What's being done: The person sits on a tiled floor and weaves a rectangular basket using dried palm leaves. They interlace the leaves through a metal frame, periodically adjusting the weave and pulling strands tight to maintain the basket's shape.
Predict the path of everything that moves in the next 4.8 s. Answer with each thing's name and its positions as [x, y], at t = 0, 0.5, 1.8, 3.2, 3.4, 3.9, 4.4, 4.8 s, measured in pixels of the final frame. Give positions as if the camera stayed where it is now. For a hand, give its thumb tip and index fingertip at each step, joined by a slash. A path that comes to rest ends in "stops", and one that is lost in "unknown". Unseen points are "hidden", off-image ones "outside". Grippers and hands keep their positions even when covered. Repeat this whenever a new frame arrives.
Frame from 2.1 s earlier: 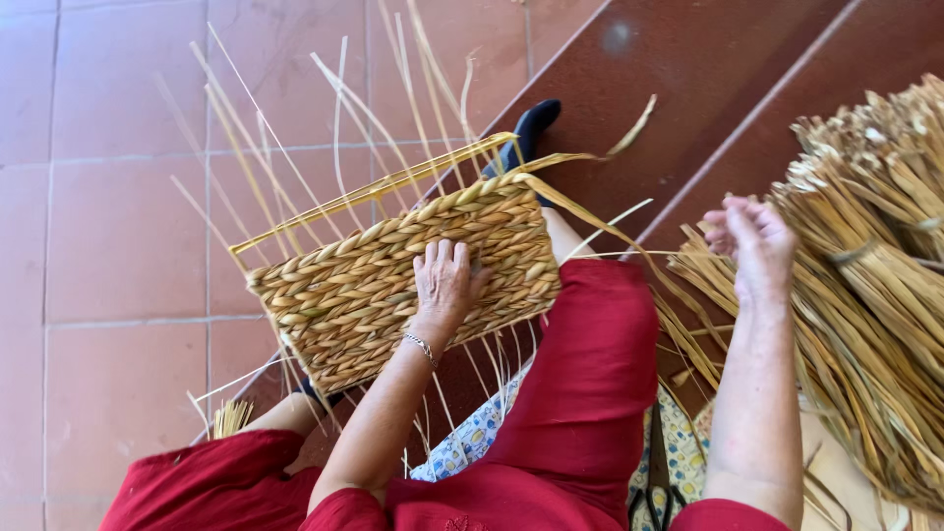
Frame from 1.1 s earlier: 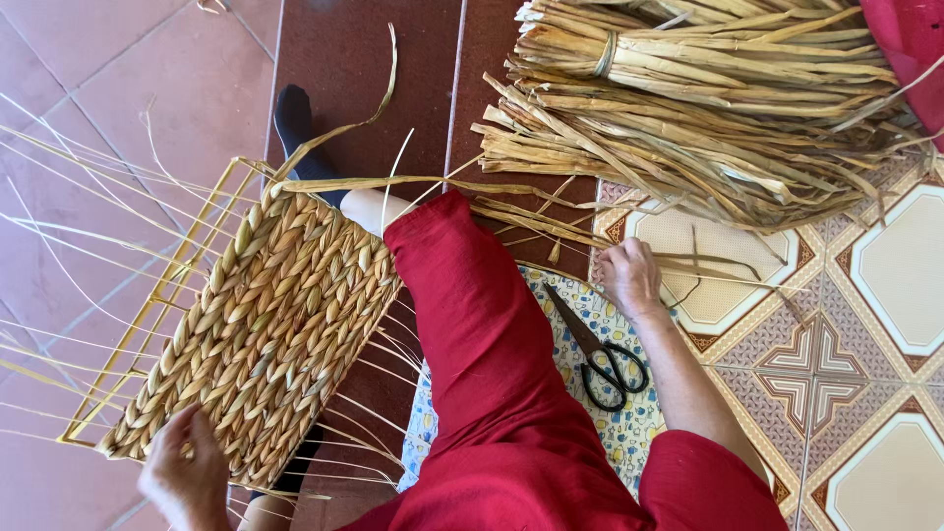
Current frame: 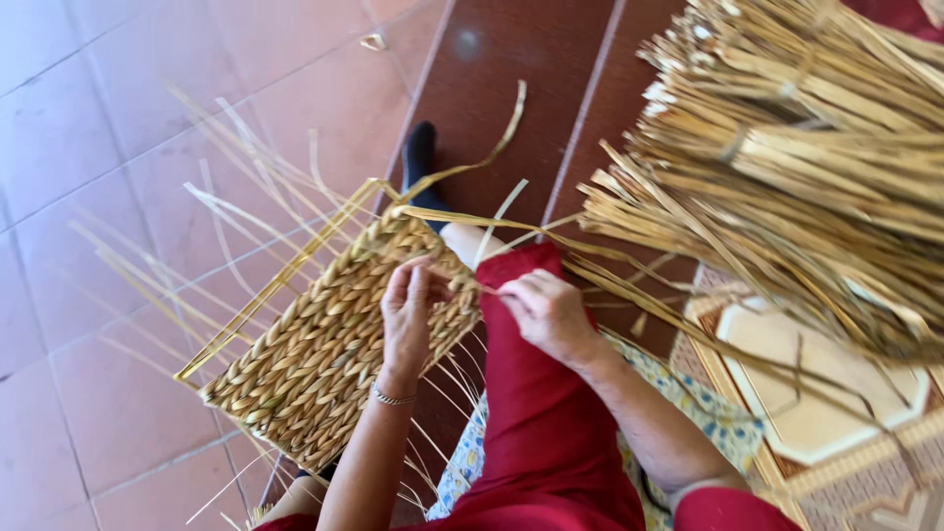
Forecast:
woven rectangular basket on a metal frame: [336, 339] [348, 342] [344, 351] [343, 355] [332, 354] [326, 362] [331, 340] [329, 354]
thin pale weaving strip: [479, 285] [590, 258] [457, 272] [477, 306] stops
dried palm leaf with a curled tip: [479, 162] [479, 162] [479, 162] [475, 154] [475, 164] [458, 187] [349, 266] [281, 335]
long narrow dried palm leaf: [524, 227] [524, 227] [557, 177] [498, 356] [495, 346] [480, 344] [475, 335] [498, 279]
left hand: [418, 269]/[430, 263] [472, 230]/[480, 212] [442, 194]/[433, 187] [393, 292]/[405, 252] [382, 230]/[369, 207] [371, 224]/[359, 216] [331, 313]/[329, 313] [175, 447]/[195, 439]
right hand: [503, 296]/[505, 291] [604, 193]/[600, 189] [421, 235]/[418, 225] [402, 198]/[403, 202] [409, 193]/[399, 214] [394, 203]/[390, 218] [395, 209]/[399, 203] [612, 195]/[615, 203]

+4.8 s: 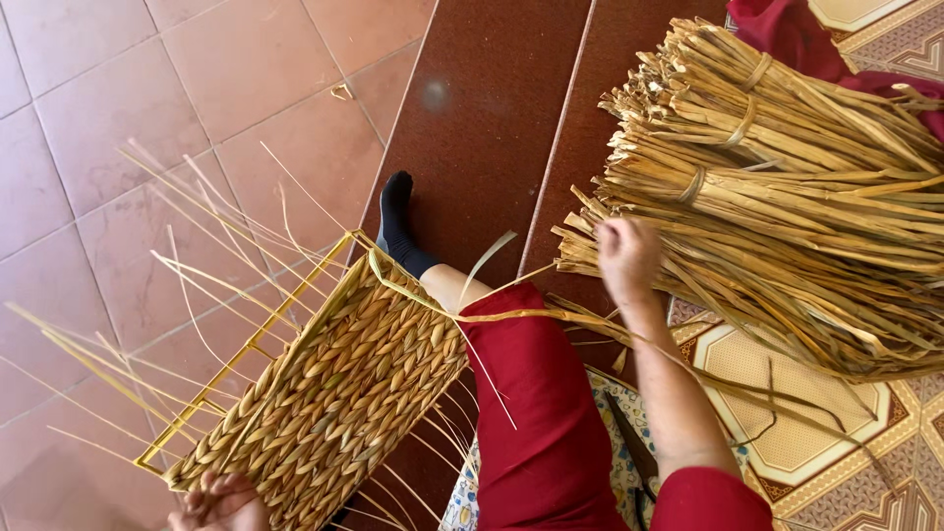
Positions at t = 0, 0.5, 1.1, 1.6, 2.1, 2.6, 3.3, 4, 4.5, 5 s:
woven rectangular basket on a metal frame: [322, 395] [322, 395] [322, 395] [346, 383] [349, 379] [336, 393] [308, 424] [319, 427] [316, 420] [321, 412]
thick dried palm leaf: [627, 248] [628, 263] [319, 375] [380, 322] [463, 198] [477, 169] [223, 365] [278, 283] [277, 331] [309, 342]
dried palm leaf with a curled tip: [273, 376] [248, 454] stops
long narrow dried palm leaf: [487, 317] [487, 317] [487, 317] [487, 317] [487, 317] [487, 317] [294, 313] [285, 269] [284, 330] hidden
left hand: [166, 504]/[187, 495] [329, 433]/[337, 416] [333, 332]/[330, 330] [389, 249]/[386, 250] [390, 277]/[384, 258] [417, 251]/[400, 212] [171, 378]/[209, 365] [346, 266]/[342, 265] [286, 335]/[328, 314] [317, 344]/[312, 337]
right hand: [599, 220]/[602, 228] [619, 254]/[622, 254] [429, 262]/[426, 264] [416, 213]/[417, 219] [581, 125]/[572, 132] [569, 31]/[553, 67] [371, 289]/[347, 273] [358, 276]/[348, 266] [347, 271]/[344, 270] [352, 262]/[359, 260]

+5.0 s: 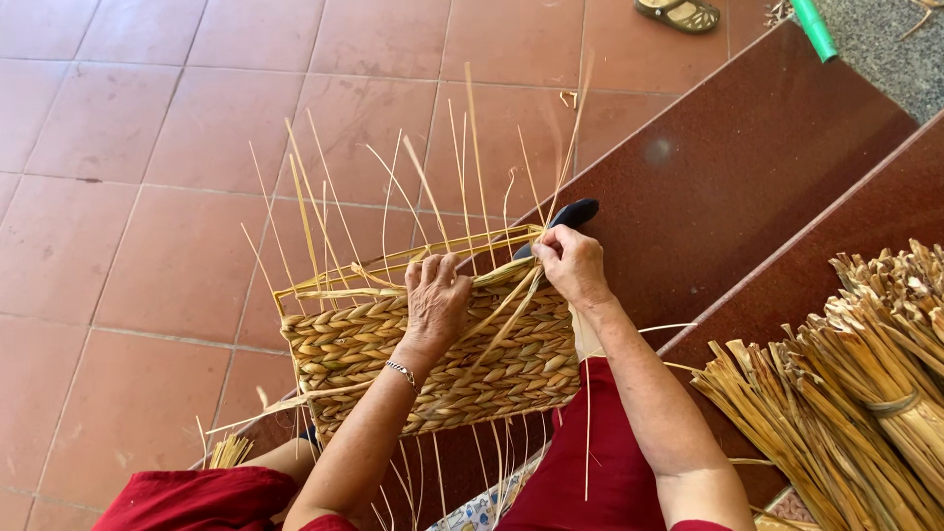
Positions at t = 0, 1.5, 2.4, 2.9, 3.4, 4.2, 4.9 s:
woven rectangular basket on a metal frame: [431, 347] [431, 350] [435, 344] [427, 351] [431, 351] [439, 349] [445, 364]
thick dried palm leaf: [457, 285] [412, 257] [452, 318] [419, 278] [451, 212] [433, 281] [463, 306]
left hand: [461, 291]/[463, 283] [510, 296]/[507, 283] [408, 334]/[423, 306] [422, 286]/[444, 268] [479, 239]/[478, 241] [435, 294]/[463, 286] [431, 325]/[431, 310]
right hand: [534, 245]/[539, 247] [512, 253]/[512, 253] [512, 243]/[505, 239] [500, 267]/[496, 257] [508, 254]/[501, 247] [505, 254]/[501, 256] [518, 258]/[522, 269]

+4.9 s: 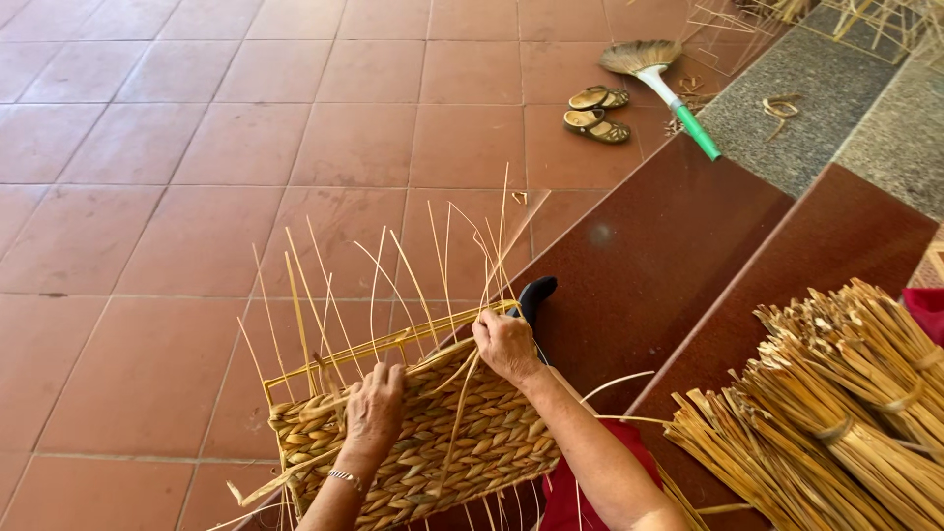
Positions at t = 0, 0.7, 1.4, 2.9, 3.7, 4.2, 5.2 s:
woven rectangular basket on a metal frame: [413, 428] [425, 421] [418, 424] [411, 408] stops
thick dried palm leaf: [428, 369] [417, 392] [429, 363] [416, 376] [407, 337] [390, 289] [380, 358]
left hand: [397, 390]/[396, 376] [345, 431]/[345, 420] [437, 398]/[436, 381] [382, 353]/[392, 341] [381, 353]/[385, 326] [430, 302]/[425, 303] [355, 376]/[345, 364]
right hand: [476, 319]/[480, 329] [485, 319]/[491, 319] [468, 331]/[461, 329] [449, 322]/[455, 322] [440, 338]/[432, 326] [445, 325]/[440, 317] [428, 319]/[439, 298]

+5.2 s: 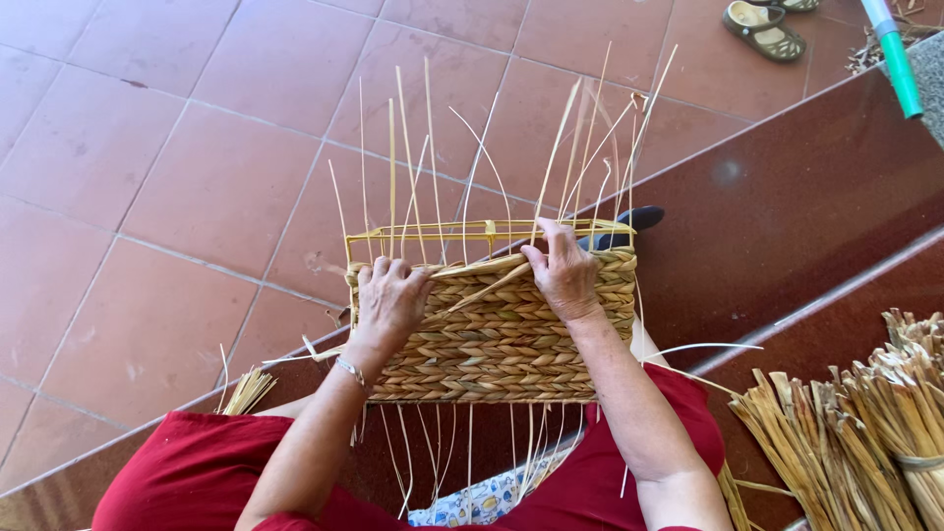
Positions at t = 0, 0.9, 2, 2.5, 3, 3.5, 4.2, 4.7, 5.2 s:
woven rectangular basket on a metal frame: [491, 324] [485, 325] [493, 325] [487, 331] [492, 349] [500, 348] [506, 340] [493, 334] [497, 318]
thick dried palm leaf: [465, 270] [453, 240] [461, 283] [484, 275] [484, 298] [467, 307] [486, 235] [493, 212] [519, 228]
left hand: [435, 281]/[428, 266] [496, 243]/[490, 217] [445, 289]/[447, 286] [478, 279]/[485, 260] [467, 299]/[454, 299] [492, 339]/[483, 305] [496, 293]/[505, 278] [487, 254]/[484, 257] [490, 251]/[493, 244]
right hand: [523, 243]/[542, 224] [519, 254]/[518, 249] [510, 245]/[515, 249] [513, 254]/[516, 252] [522, 270]/[526, 273] [516, 278]/[505, 278] [514, 266]/[515, 265] [500, 255]/[501, 241] [499, 281]/[500, 251]

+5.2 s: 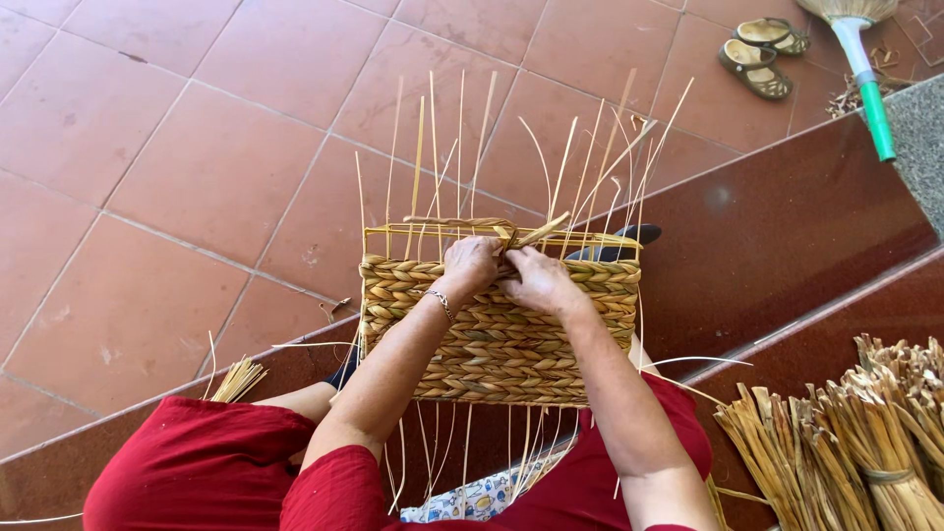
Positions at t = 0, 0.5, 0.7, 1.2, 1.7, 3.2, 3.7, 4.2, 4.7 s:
woven rectangular basket on a metal frame: [499, 324] [502, 325] [503, 322] [503, 321] [499, 347] [518, 319] stops
thick dried palm leaf: [528, 239] [532, 251] [556, 243] [550, 253] [563, 283] [483, 288] [473, 257] [454, 218] [444, 229]
left hand: [497, 258]/[500, 252] [504, 257]/[506, 251] [501, 256]/[498, 251] [488, 259]/[484, 253] [510, 283]/[498, 269] [429, 282]/[412, 263] [441, 262]/[457, 247] [478, 239]/[473, 224] [434, 254]/[454, 264]
right hand: [505, 288]/[507, 259] [507, 282]/[512, 255] [522, 265]/[534, 234] [602, 260]/[604, 252] [641, 276]/[635, 281] [567, 257]/[569, 248] [495, 262]/[493, 248] [501, 250]/[497, 245] [493, 252]/[493, 245]

